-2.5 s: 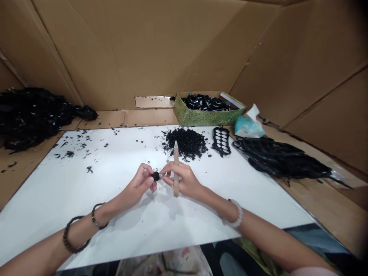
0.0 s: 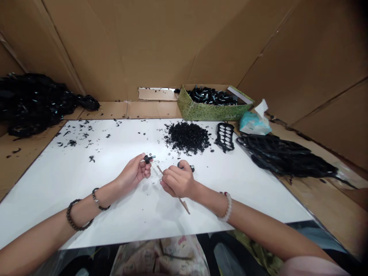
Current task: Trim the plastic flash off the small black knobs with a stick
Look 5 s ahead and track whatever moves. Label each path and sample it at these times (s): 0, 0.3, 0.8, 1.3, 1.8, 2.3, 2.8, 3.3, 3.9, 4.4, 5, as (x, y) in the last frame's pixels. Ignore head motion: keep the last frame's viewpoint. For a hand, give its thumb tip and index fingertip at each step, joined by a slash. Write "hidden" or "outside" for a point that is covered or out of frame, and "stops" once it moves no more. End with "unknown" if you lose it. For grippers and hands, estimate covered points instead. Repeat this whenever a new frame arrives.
wooden-handled trimming stick: (174, 191) (173, 190) (169, 189) (168, 189) (168, 188) (178, 164) (171, 168) (167, 168) (173, 171) (178, 166) (182, 166)
small black knob with metal stem: (148, 159) (148, 159) (146, 161) (149, 161) (149, 161) (154, 163) (156, 167) (156, 169) (158, 172) stops
left hand: (147, 153)/(153, 161) (147, 153)/(153, 161) (148, 156)/(151, 163) (148, 154)/(147, 164) (148, 157)/(148, 164) (151, 159)/(153, 167) (155, 162)/(155, 169) (156, 163)/(155, 171) (159, 171)/(161, 174) (156, 167)/(158, 171) (159, 171)/(160, 173)
right hand: (161, 180)/(166, 182) (160, 180)/(166, 182) (155, 183)/(165, 186) (157, 179)/(165, 185) (157, 178)/(163, 184) (169, 163)/(168, 163) (163, 167)/(159, 165) (162, 168)/(162, 169) (164, 168)/(165, 173) (168, 160)/(169, 166) (174, 158)/(169, 165)

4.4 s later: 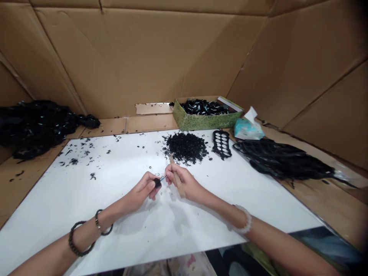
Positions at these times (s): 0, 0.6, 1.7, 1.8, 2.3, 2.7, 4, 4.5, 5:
wooden-handled trimming stick: (177, 177) (180, 177) (210, 152) (192, 158) (173, 179) (171, 181) (175, 187) (178, 179) (177, 190)
left hand: (155, 180)/(157, 184) (159, 184)/(160, 186) (157, 181)/(157, 184) (158, 181)/(158, 184) (157, 181)/(157, 181) (158, 184)/(158, 179) (161, 185)/(162, 181) (158, 181)/(155, 179) (157, 180)/(151, 176)
right hand: (166, 172)/(168, 179) (171, 170)/(168, 177) (199, 141)/(199, 147) (182, 154)/(181, 159) (166, 183)/(161, 180) (166, 184)/(165, 185) (166, 187)/(167, 191) (165, 175)/(170, 181) (166, 186)/(168, 190)

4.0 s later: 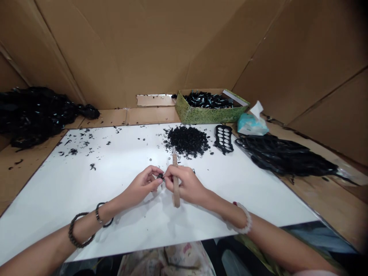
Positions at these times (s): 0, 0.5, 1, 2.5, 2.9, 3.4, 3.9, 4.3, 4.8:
wooden-handled trimming stick: (176, 179) (179, 172) (178, 183) (221, 144) (227, 141) (178, 177) (177, 176) (175, 175) (171, 179)
small black knob with metal stem: (160, 177) (157, 172) (155, 169) (152, 168) (159, 175) (160, 179) (159, 176) (155, 172) (155, 175)
left hand: (162, 177)/(163, 174) (159, 173)/(156, 171) (158, 172)/(152, 168) (156, 171)/(149, 171) (161, 178)/(157, 176) (158, 175)/(159, 179) (158, 174)/(158, 179) (156, 174)/(152, 173) (156, 176)/(154, 175)
right hand: (166, 179)/(167, 183) (166, 168)/(171, 173) (167, 179)/(169, 183) (204, 140)/(206, 142) (209, 135)/(211, 138) (166, 180)/(157, 171) (163, 176)/(166, 179) (162, 175)/(167, 179) (159, 179)/(165, 185)

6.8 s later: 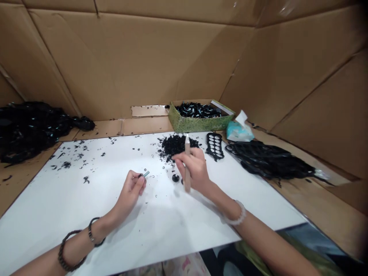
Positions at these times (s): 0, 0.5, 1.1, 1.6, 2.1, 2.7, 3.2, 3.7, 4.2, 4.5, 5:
wooden-handled trimming stick: (187, 164) (191, 148) (184, 153) (185, 159) (178, 171) (185, 184) (186, 201) (181, 201) (179, 204) stops
small black knob with metal stem: (175, 178) (175, 178) (175, 178) (175, 178) (169, 181) (143, 178) (150, 182) (145, 183) stops
left hand: (143, 175)/(140, 181) (144, 177)/(142, 183) (198, 87)/(186, 97) (164, 174)/(163, 174) (156, 183)/(156, 181) (148, 180)/(144, 178) (152, 184)/(145, 183) (140, 175)/(145, 191) stops
right hand: (177, 162)/(173, 162) (185, 149)/(182, 146) (181, 153)/(178, 151) (176, 160)/(182, 165) (169, 174)/(181, 182) (183, 175)/(171, 164) (181, 199)/(166, 196) (179, 207)/(162, 196) (175, 207)/(160, 197) (172, 202)/(161, 198) (175, 205)/(161, 197)

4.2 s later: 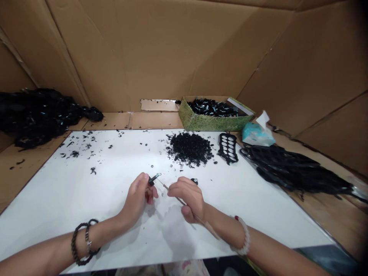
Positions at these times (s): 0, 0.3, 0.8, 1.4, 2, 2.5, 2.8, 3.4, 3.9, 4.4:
wooden-handled trimming stick: (189, 209) (189, 208) (189, 209) (189, 210) (191, 210) (183, 184) (180, 184) (178, 182) (184, 176) (188, 174)
small black knob with metal stem: (152, 180) (153, 180) (153, 180) (153, 181) (157, 184) (158, 182) (158, 181) (160, 184) (159, 181) (161, 184)
left hand: (148, 173)/(152, 189) (149, 173)/(150, 188) (149, 173)/(150, 188) (151, 174)/(150, 188) (157, 176)/(152, 186) (161, 182)/(154, 183) (160, 182)/(154, 183) (162, 188)/(159, 183) (160, 183)/(157, 181) (164, 186)/(157, 185)
right hand: (186, 212)/(168, 198) (181, 206)/(168, 199) (185, 210)/(170, 198) (185, 210)/(169, 199) (183, 208)/(170, 198) (174, 178)/(169, 173) (168, 183)/(164, 178) (166, 182)/(167, 183) (169, 176)/(171, 180) (173, 172)/(175, 176)

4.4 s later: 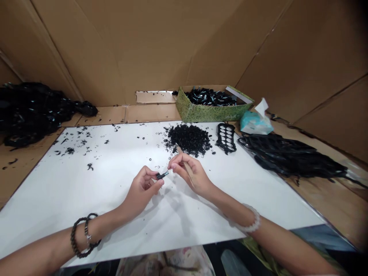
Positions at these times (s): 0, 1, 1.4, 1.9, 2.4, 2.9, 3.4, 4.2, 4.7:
wooden-handled trimming stick: (186, 165) (178, 173) (181, 174) (183, 168) (195, 158) (194, 156) (203, 201) (195, 200) (194, 188)
left hand: (163, 179)/(156, 177) (161, 178)/(155, 177) (162, 181)/(161, 176) (158, 173)/(154, 170) (159, 174)/(152, 174) (157, 174)/(152, 173) (158, 173)/(152, 175) (160, 174)/(153, 176) (162, 179)/(157, 179)
right hand: (171, 164)/(174, 168) (167, 177)/(166, 176) (168, 174)/(170, 177) (171, 164)/(174, 168) (182, 152)/(186, 158) (186, 146)/(183, 149) (200, 202)/(180, 194) (186, 199)/(173, 194) (184, 183)/(173, 183)

